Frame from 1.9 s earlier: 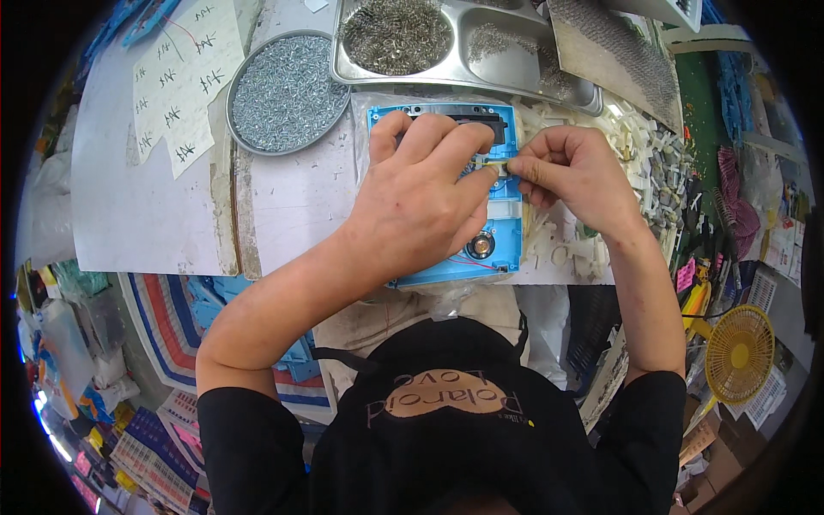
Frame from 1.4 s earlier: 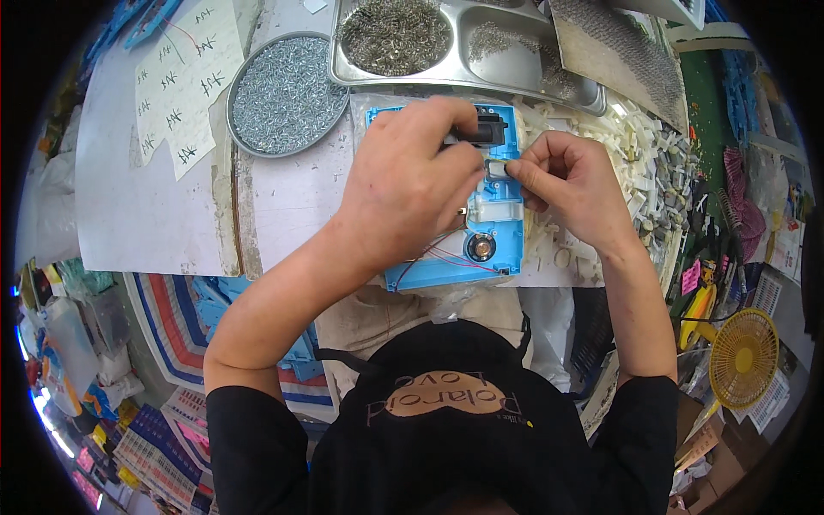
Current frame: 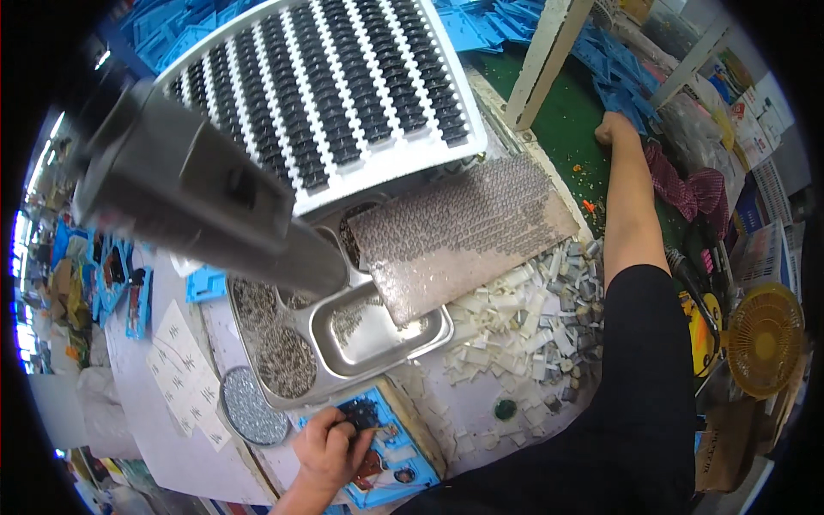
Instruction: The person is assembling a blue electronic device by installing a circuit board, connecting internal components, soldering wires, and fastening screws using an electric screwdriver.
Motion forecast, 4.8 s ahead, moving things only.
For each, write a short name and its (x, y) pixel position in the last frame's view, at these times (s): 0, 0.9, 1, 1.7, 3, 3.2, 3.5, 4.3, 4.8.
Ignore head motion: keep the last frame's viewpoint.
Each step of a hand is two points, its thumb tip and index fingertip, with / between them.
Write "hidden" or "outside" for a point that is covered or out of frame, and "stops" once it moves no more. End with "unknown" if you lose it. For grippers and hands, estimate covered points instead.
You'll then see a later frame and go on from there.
blue device body with circuit board: (371, 451) (357, 478) (357, 478) hidden hidden hidden hidden hidden hidden
blue plastic back cover: hidden (505, 346) (363, 419) (369, 443) stops
left hand: (367, 431)/(349, 433) (364, 469)/(348, 415) (349, 466)/(315, 405) (360, 468)/(319, 437) (256, 392)/(252, 395) (257, 394)/(252, 397) (251, 398)/(249, 395) (320, 422)/(314, 426) (327, 421)/(325, 423)
right hand: (606, 135)/(607, 124) (574, 422)/(581, 345) (446, 442)/(446, 379) (428, 459)/(400, 421) (261, 373)/(260, 363) (260, 380)/(260, 372) (264, 374)/(264, 365) (264, 383)/(264, 373) (270, 410)/(270, 400)

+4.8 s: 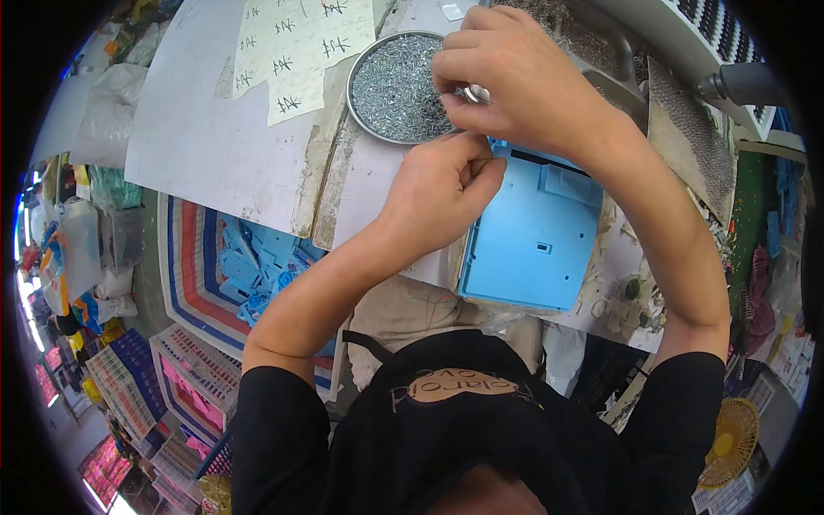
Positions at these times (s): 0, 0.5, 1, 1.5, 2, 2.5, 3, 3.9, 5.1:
gray electric screwdriver: (749, 84) (749, 84) (749, 84) (749, 84) (749, 84) hidden hidden hidden (736, 107)
left hand: (495, 168)/(480, 170) (496, 180)/(476, 170) (457, 164)/(447, 186) (477, 172)/(485, 186) (580, 138)/(575, 129) (557, 228)/(573, 221) (545, 233)/(573, 226) (403, 91)/(389, 94) (510, 255)/(527, 246)
right hand: (453, 100)/(464, 92) (505, 123)/(506, 111) (476, 169)/(469, 153) (505, 183)/(510, 167) (641, 173)/(644, 163) (596, 164)/(602, 161) (637, 179)/(637, 160) (434, 46)/(438, 41) unknown

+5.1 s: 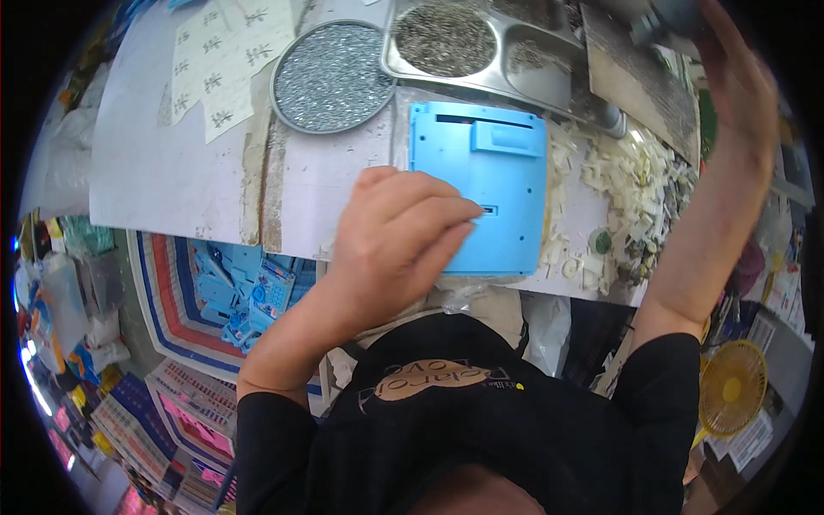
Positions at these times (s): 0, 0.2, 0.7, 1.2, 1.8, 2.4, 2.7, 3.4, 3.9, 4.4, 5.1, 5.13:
blue plastic back cover: (478, 188) (478, 188) (478, 188) (478, 188) (476, 189) (480, 186) (481, 184) (482, 184) (477, 179) (459, 194) stops
gray electric screwdriver: (672, 18) (696, 110) (739, 273) (728, 244) (688, 348) (656, 354) (717, 275) (690, 103) (736, 238) (610, 14) (603, 20) (599, 28)
left hand: (455, 224)/(469, 211) (479, 237)/(489, 226) (478, 232)/(484, 221) (343, 74)/(337, 71) (483, 234)/(489, 225) (490, 236)/(494, 224) (488, 235)/(498, 220) (487, 238)/(500, 223) (465, 227)/(475, 215) (337, 84)/(332, 76) (351, 89)/(332, 92) (350, 90)/(332, 92)

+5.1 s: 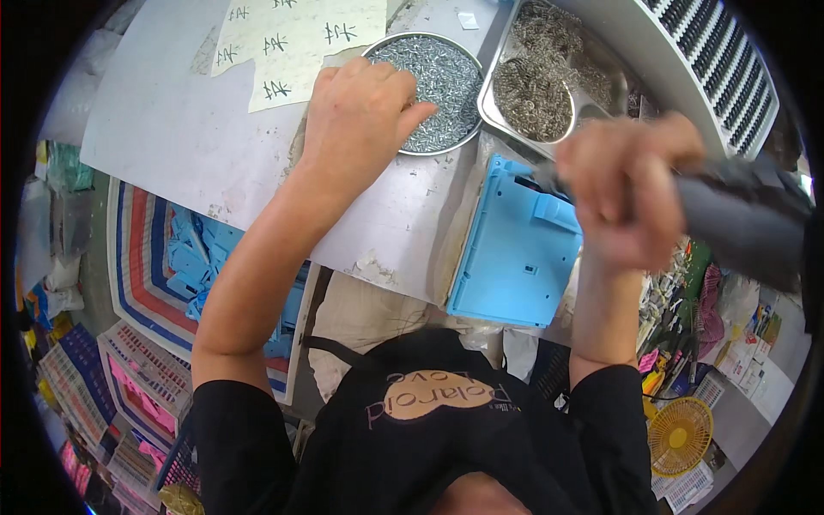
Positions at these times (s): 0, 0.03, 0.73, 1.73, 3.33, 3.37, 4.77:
blue plastic back cover: (515, 247) (515, 247) (515, 247) (483, 272) (560, 273) (561, 270) hidden
gray electric screwdriver: (708, 212) (706, 224) (711, 351) (616, 363) (705, 333) (708, 328) (750, 292)
left hand: (425, 109)/(405, 105) (425, 110)/(406, 106) (472, 244)/(480, 231) (430, 273)/(456, 240) (498, 277)/(540, 260) (496, 277)/(539, 260) (158, 231)/(137, 250)
right hand: (636, 161)/(629, 176) (663, 191)/(652, 202) (698, 395)/(689, 329) (484, 336)/(511, 303) (675, 300)/(674, 270) (678, 300)/(675, 272) (734, 264)/(733, 235)

